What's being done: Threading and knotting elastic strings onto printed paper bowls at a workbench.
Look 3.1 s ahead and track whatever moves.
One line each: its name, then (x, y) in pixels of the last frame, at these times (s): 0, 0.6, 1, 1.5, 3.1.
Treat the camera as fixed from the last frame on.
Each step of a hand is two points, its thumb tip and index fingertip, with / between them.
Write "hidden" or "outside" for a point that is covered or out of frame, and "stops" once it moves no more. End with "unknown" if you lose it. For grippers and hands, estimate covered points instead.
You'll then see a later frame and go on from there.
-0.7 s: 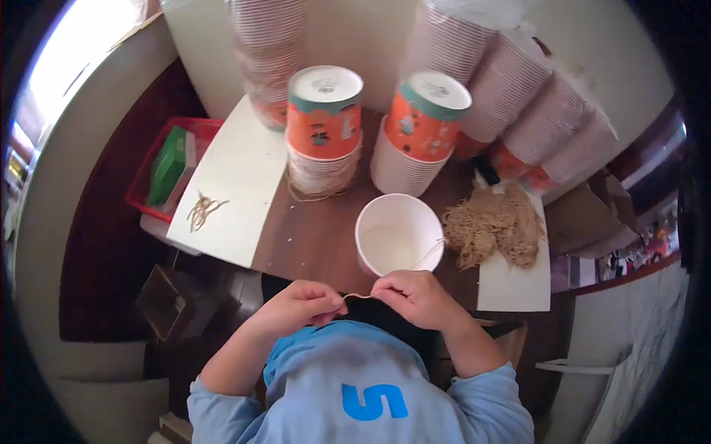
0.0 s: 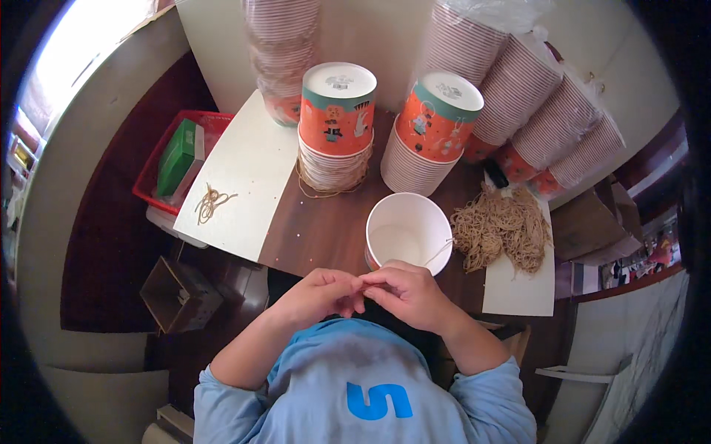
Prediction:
white-lined paper bowl: (409, 234) (409, 234) (409, 234) (392, 263) (394, 273)
tan elastic string: (429, 262) (427, 254) (424, 251) (406, 276) (408, 280)
left hand: (358, 281)/(364, 295) (361, 287)/(362, 293) (366, 251)/(360, 243) (346, 239)/(350, 233) (364, 250)/(356, 238)
right hand: (370, 290)/(364, 277) (374, 292)/(372, 287) (407, 238)/(408, 233) (419, 243)/(420, 245) (420, 249)/(424, 251)

